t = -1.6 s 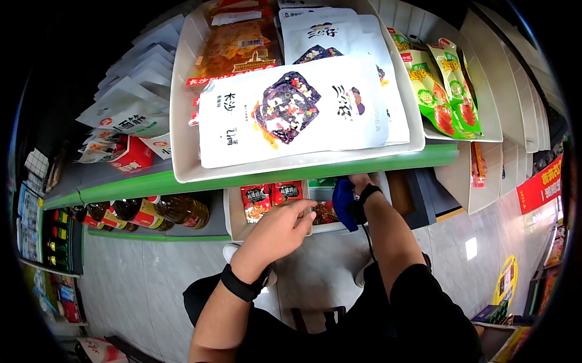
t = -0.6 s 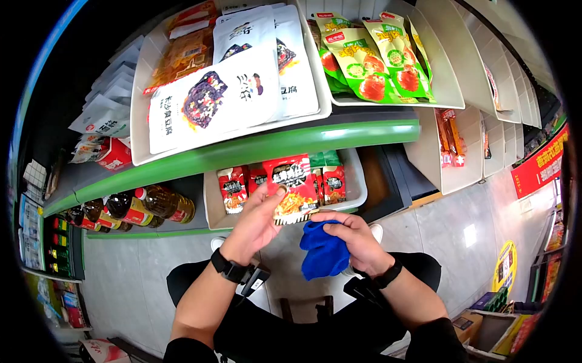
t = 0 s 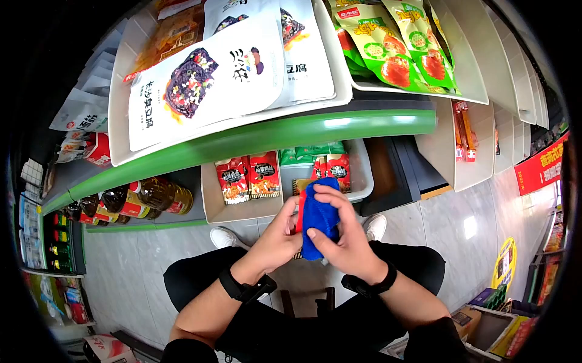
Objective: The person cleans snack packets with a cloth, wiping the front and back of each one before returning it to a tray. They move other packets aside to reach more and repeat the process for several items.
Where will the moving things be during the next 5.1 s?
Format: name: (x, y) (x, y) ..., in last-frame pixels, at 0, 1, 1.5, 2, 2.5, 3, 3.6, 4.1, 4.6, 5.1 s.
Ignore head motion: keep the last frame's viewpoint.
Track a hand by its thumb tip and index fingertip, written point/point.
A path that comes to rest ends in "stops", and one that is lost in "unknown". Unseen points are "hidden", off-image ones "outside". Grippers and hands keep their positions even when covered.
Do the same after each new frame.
blue cloth: (320, 216) (325, 205) (314, 210) (326, 207) (320, 201) (323, 201) (319, 205) (330, 211) (307, 213) (324, 205)
left hand: (311, 233)/(314, 196) (307, 231)/(315, 206) (305, 232)/(315, 207) (305, 231)/(313, 207) (305, 229)/(313, 202) (302, 228)/(309, 205) (308, 231)/(314, 203) (303, 224)/(310, 200) (301, 227)/(307, 199) (294, 215)/(298, 190)
right hand: (311, 230)/(317, 197) (325, 215)/(326, 188) (311, 240)/(301, 219) (324, 214)/(324, 189) (321, 222)/(314, 201) (324, 215)/(319, 193) (318, 230)/(312, 205) (328, 213)/(326, 188) (309, 241)/(303, 209) (324, 221)/(319, 194)

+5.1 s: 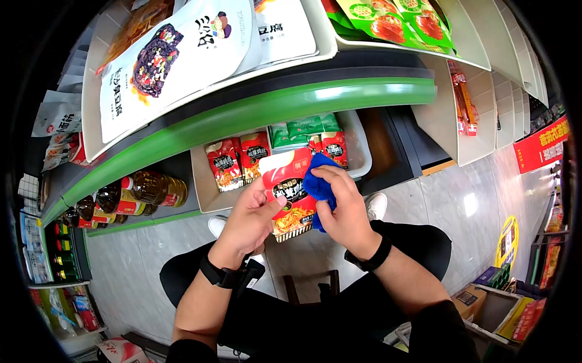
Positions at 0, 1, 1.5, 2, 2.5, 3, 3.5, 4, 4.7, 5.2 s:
blue cloth: (319, 184) (292, 201) (292, 197) (289, 214) (299, 199) (279, 217) (316, 222) (311, 222) (317, 200) (302, 191)
red snack packet: (290, 194) (291, 197) (279, 197) (267, 187) (279, 201) (285, 190) (256, 178) (280, 181) (279, 192) (285, 199)
left hand: (287, 198)/(290, 171) (267, 178)/(294, 180) (255, 169)/(281, 167) (243, 165)/(261, 158) (259, 174)/(277, 173) (262, 173)/(282, 172) (226, 157)/(242, 149) (271, 180)/(245, 156) (258, 170)/(285, 169) (258, 174)/(296, 170)
right hand: (320, 202)/(313, 173) (295, 234)/(282, 220) (300, 227)/(287, 212) (300, 233)/(293, 229) (306, 222)/(297, 209) (290, 243)/(275, 227) (317, 218)/(308, 205) (294, 215)/(296, 204) (305, 203)/(314, 166) (304, 212)/(294, 177)

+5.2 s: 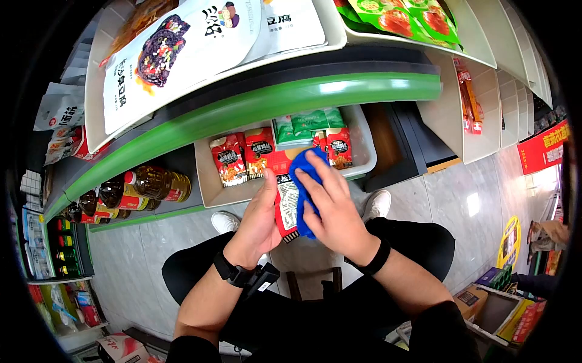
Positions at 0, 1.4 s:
red snack packet: (290, 194) (301, 212)
left hand: (264, 168)/(301, 165) (277, 180)/(311, 187)
right hand: (309, 207)/(300, 172) (302, 221)/(293, 203)

